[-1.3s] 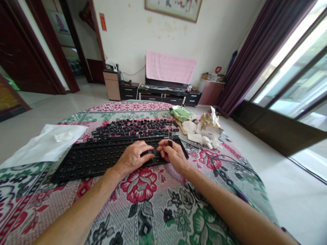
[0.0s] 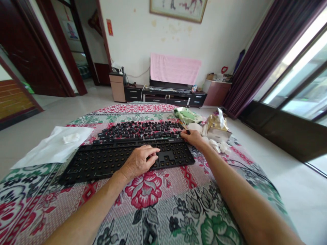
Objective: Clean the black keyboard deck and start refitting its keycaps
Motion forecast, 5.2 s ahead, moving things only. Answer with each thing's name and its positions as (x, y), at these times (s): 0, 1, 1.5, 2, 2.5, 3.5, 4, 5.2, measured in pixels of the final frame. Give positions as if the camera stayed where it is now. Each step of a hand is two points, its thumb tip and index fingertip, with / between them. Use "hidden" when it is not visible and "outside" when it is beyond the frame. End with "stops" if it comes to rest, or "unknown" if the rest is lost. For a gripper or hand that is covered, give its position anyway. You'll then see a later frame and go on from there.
wire keycap puller with black handle: (186, 130) (185, 130) (185, 129) (188, 130) (189, 138) (192, 141) hidden hidden
left hand: (157, 156)/(161, 152) (157, 158)/(161, 153) (157, 158)/(161, 154) (157, 158)/(161, 154) (160, 163)/(162, 157) (162, 171)/(163, 159) stops
right hand: (182, 135)/(181, 136) (181, 133)/(182, 136) (181, 133)/(182, 136) (184, 134)/(184, 136) (185, 142)/(184, 142) (193, 146)/(188, 144) (193, 147)/(191, 146) (216, 142)/(214, 140)

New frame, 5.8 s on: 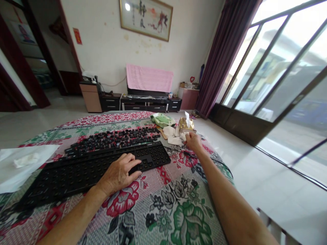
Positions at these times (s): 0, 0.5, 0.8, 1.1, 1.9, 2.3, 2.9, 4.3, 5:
small crumpled white wipe: (174, 141) (174, 141) (174, 141) (174, 141) (170, 138) (154, 144) (148, 147) (152, 148) (154, 146)
left hand: (139, 172)/(141, 162) (139, 171)/(141, 162) (139, 171)/(141, 162) (139, 172)/(141, 162) (139, 172)/(141, 162) (140, 172)/(141, 162) (140, 172)/(141, 162) (140, 172)/(141, 162) (138, 173)/(138, 156)
right hand: (187, 135)/(186, 137) (186, 142)/(184, 138) (181, 142)/(179, 135) (176, 141)/(175, 142) (173, 137)/(174, 138) (162, 144)/(156, 141) (152, 147)/(150, 147) (162, 148)/(158, 149) (162, 147)/(160, 149)

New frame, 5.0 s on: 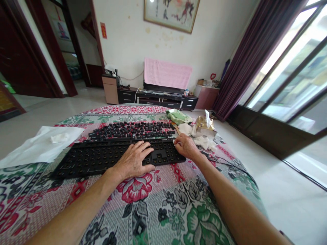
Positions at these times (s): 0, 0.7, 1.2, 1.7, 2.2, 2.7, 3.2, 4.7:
small crumpled white wipe: (175, 142) (181, 140) (177, 140) (177, 140) (176, 143) (176, 144) (180, 151) (179, 143)
right hand: (178, 144)/(175, 145) (179, 141)/(176, 139) (176, 141)/(174, 141) (176, 141)/(174, 141) (175, 143)/(174, 145) (175, 145)/(175, 146) (180, 151)/(180, 153) (178, 143)/(178, 146)

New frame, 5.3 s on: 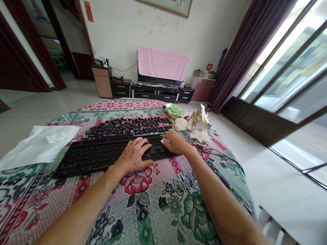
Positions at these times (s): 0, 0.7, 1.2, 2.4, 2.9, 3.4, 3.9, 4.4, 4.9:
small crumpled white wipe: (165, 141) (172, 139) (171, 135) (175, 136) (170, 137) (175, 136) (176, 137) (168, 134) (165, 140)
left hand: (153, 162)/(151, 145) (153, 162)/(152, 146) (153, 163)/(152, 146) (153, 162)/(152, 147) (153, 163)/(152, 147) (153, 162)/(152, 147) (153, 162)/(152, 147) (152, 162)/(151, 147) (160, 160)/(153, 150)
right hand: (164, 141)/(163, 141) (175, 140)/(171, 140) (173, 134)/(169, 134) (176, 137)/(172, 136) (172, 138)/(167, 137) (176, 137)/(173, 137) (176, 138)/(175, 138) (169, 134)/(166, 134) (166, 140)/(163, 141)

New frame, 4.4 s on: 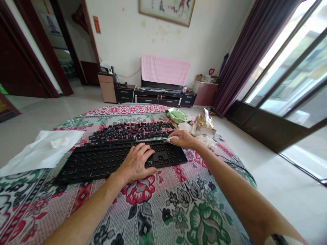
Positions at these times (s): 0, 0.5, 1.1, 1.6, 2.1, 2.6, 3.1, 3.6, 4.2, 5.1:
small crumpled white wipe: (172, 139) (169, 146) (180, 144) (172, 148) (177, 145) (182, 143) (184, 147) (183, 152) (188, 144) (172, 152)
left hand: (155, 169)/(155, 153) (164, 167)/(157, 156) stops
right hand: (173, 140)/(169, 139) (170, 145)/(166, 146) (182, 144)/(178, 144) (172, 149)/(168, 150) (178, 145)/(174, 146) (184, 144)/(180, 145) (184, 150)/(181, 150) (184, 154)/(182, 155) (188, 146)/(186, 147) (171, 153)/(168, 153)

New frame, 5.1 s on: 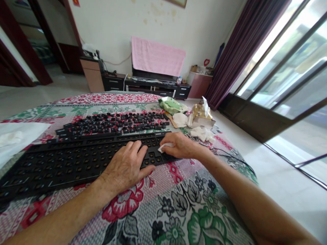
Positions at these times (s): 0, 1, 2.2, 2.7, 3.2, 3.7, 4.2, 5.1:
small crumpled white wipe: (165, 147) (163, 144) (167, 150) (168, 150) (173, 152) (175, 148) (168, 150) (166, 145)
right hand: (164, 148)/(160, 148) (165, 144)/(160, 144) (169, 154)/(164, 153) (170, 153)/(165, 151) (175, 155)/(168, 152) (178, 151)/(172, 150) (169, 153)/(166, 152) (166, 147)/(166, 149)

